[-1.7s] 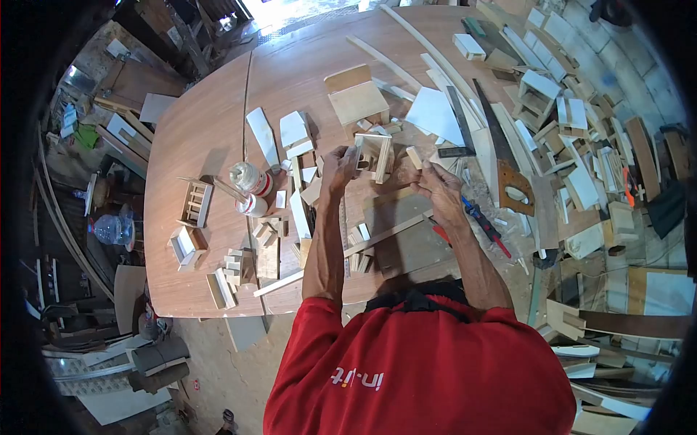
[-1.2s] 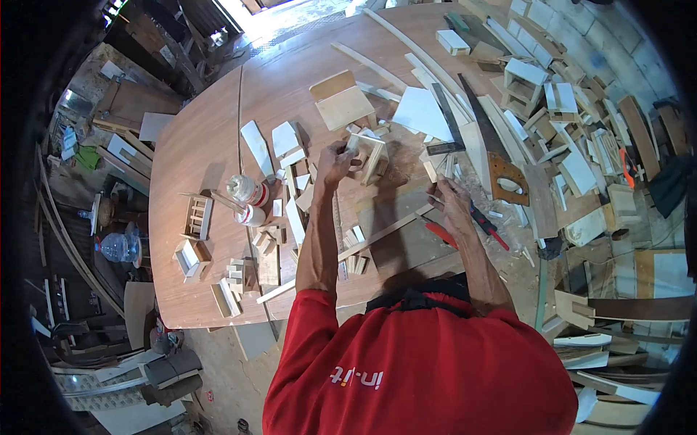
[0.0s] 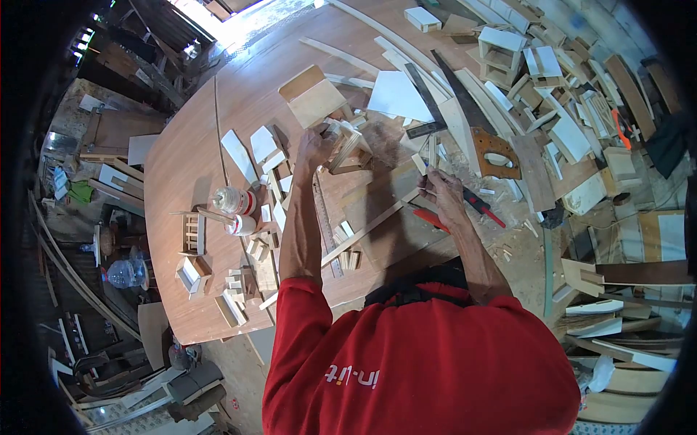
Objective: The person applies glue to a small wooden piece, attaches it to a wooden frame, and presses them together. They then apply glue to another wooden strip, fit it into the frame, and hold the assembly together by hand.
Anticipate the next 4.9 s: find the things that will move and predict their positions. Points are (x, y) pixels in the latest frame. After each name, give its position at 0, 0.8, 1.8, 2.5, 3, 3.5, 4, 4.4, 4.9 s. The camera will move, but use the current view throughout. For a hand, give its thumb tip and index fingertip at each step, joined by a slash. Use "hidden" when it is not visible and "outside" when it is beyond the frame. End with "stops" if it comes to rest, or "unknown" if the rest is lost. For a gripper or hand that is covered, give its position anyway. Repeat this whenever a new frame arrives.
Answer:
short wooden piece: (419, 164) (408, 175) hidden hidden hidden hidden hidden hidden hidden
red utility knife: (430, 219) hidden (449, 210) (447, 235) (445, 237) stops
left hand: (337, 134)/(335, 129) (405, 182)/(408, 172) (413, 229)/(411, 222) (434, 237)/(429, 220) (432, 234)/(431, 227) stops
right hand: (430, 168)/(422, 171) (422, 180)/(409, 183) (446, 216)/(449, 212) (450, 247)/(454, 242) (447, 245)/(452, 243) stops

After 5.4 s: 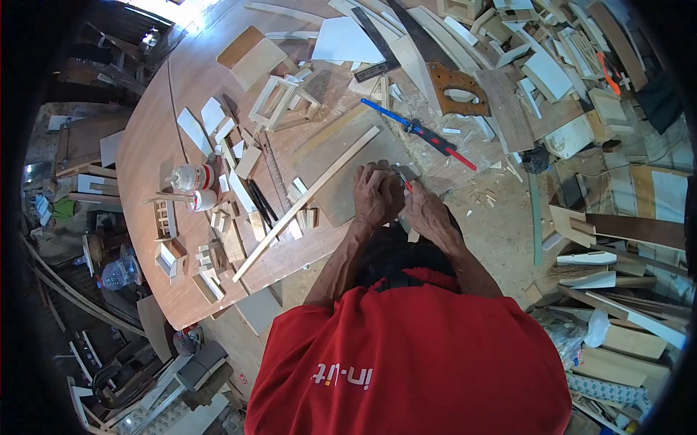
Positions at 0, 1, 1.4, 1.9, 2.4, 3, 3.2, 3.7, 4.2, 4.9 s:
red utility knife: (407, 185) (403, 183) (407, 191) (416, 188) (415, 187) (399, 193) stops
left hand: (390, 181)/(390, 176) (392, 180)/(389, 175) (392, 180)/(391, 173) (386, 177)/(387, 168) (383, 176)/(383, 165) (377, 189)/(378, 179) stops
right hand: (407, 194)/(414, 190) (405, 192)/(412, 192) (408, 202)/(414, 198) (412, 202)/(419, 197) (413, 198)/(419, 194) (398, 204)/(405, 200) (393, 206)/(401, 201) (398, 206)/(403, 198) stops

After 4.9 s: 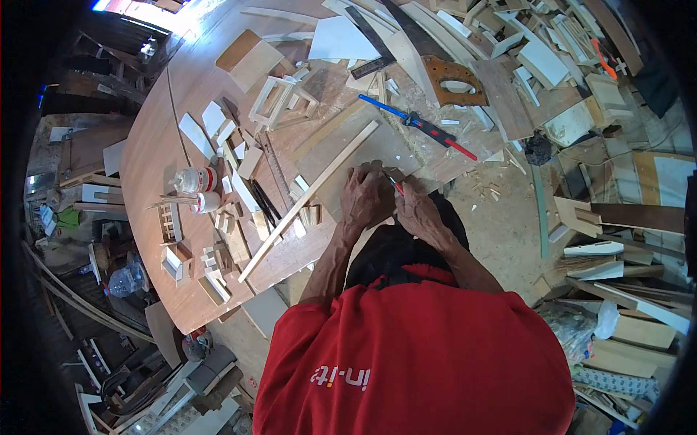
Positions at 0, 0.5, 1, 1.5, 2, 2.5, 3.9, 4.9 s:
short wooden piece: hidden hidden hidden hidden hidden hidden (359, 160) (265, 129)
red utility knife: (399, 188) (397, 187) (396, 188) (400, 190) (400, 189) (398, 188) (397, 164) (364, 156)
left hand: (377, 187)/(381, 173) (377, 189)/(381, 174) (380, 187)/(382, 175) (378, 184)/(381, 176) (378, 186)/(383, 175) (380, 182)/(382, 177) (360, 163)/(361, 159) (271, 124)/(269, 118)
right hand: (401, 203)/(402, 191) (396, 202)/(404, 195) (395, 198)/(403, 199) (394, 198)/(404, 195) (396, 199)/(402, 194) (396, 200)/(403, 193) (401, 161)/(406, 155) (381, 152)/(386, 144)

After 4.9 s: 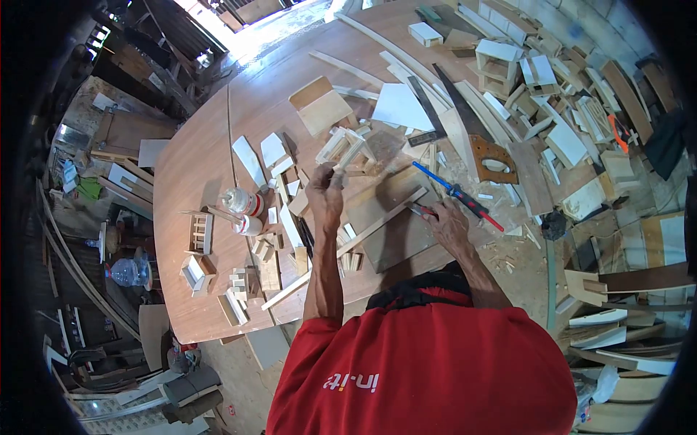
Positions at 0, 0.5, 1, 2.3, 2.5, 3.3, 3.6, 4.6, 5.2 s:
small wooden frame assembly: (345, 150) (345, 150) (346, 151) (377, 187) (377, 190) stops
short wooden piece: (337, 174) (362, 172) (361, 156) (379, 170) (371, 187) (371, 193) stops
red utility knife: (428, 215) (413, 213) stops
left hand: (343, 171)/(341, 166) (359, 169)/(361, 168) (326, 133)/(322, 133) (356, 184)/(349, 177) (357, 186)/(351, 180) (364, 190)/(359, 182) (366, 193)/(360, 183) (358, 190)/(360, 184) (363, 191)/(364, 188)
right hand: (427, 216)/(432, 209) (368, 176)/(370, 173) (364, 156)/(364, 158) (387, 171)/(389, 168) (380, 184)/(381, 179) (377, 188)/(380, 185) (397, 173)/(403, 174) (382, 187)/(387, 192) (386, 188)/(388, 191)

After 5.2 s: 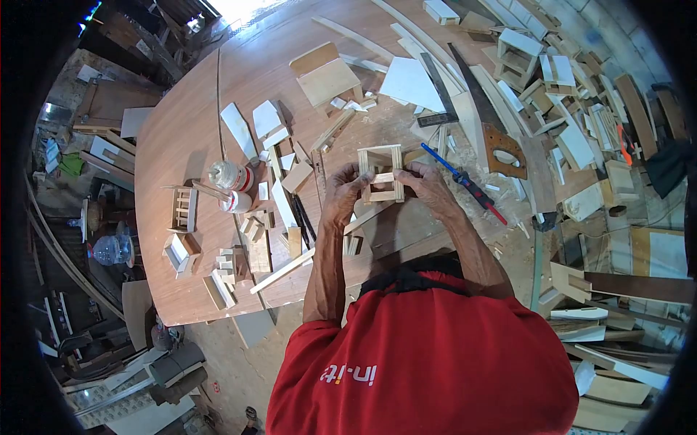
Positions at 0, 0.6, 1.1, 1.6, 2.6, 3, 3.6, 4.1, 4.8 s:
short wooden piece: (382, 177) (383, 176) (380, 156) (376, 152) (380, 153) (379, 154) (378, 153) (377, 155) (377, 162)
left hand: (372, 174)/(372, 169) (367, 173)/(370, 168) (361, 166)/(368, 159) (358, 158)/(362, 154) (367, 155)/(353, 150) (363, 155)/(356, 150) (364, 156)/(351, 151) (360, 154)/(355, 152) (357, 156)/(358, 154)
right hand: (397, 172)/(396, 174) (396, 184)/(397, 169) (395, 163)/(397, 149) (392, 158)/(392, 144) (390, 153)/(399, 143) (390, 155)/(394, 148) (390, 158)/(396, 142) (387, 153)/(396, 143) (388, 160)/(401, 142)

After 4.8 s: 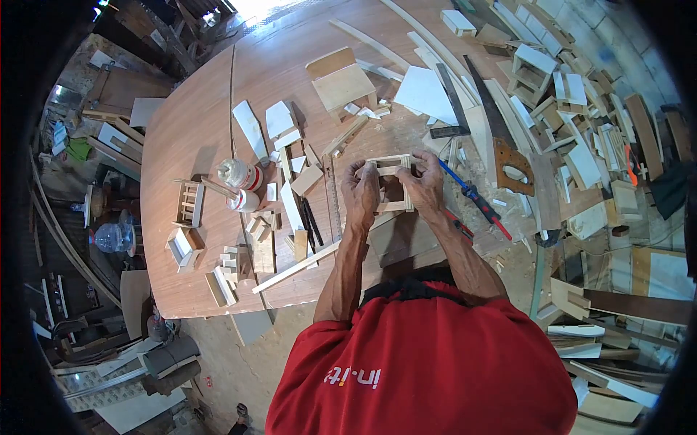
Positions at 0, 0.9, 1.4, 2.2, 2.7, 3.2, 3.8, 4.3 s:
short wooden piece: (389, 171) (390, 172) (390, 172) (390, 171) (388, 172) (384, 166) (388, 179) (312, 219)
left hand: (369, 164)/(370, 162) (378, 169)/(372, 166) (376, 170)/(372, 166) (369, 166)/(371, 168) (369, 168)/(370, 167) (369, 166)/(367, 164) (386, 187)/(383, 174) (302, 216)/(305, 207)
right hand: (400, 170)/(414, 153) (401, 171)/(412, 156) (399, 172)/(411, 154) (407, 168)/(416, 154) (397, 180)/(395, 163) (393, 175)/(394, 161) (402, 186)/(391, 186) (349, 207)/(359, 218)

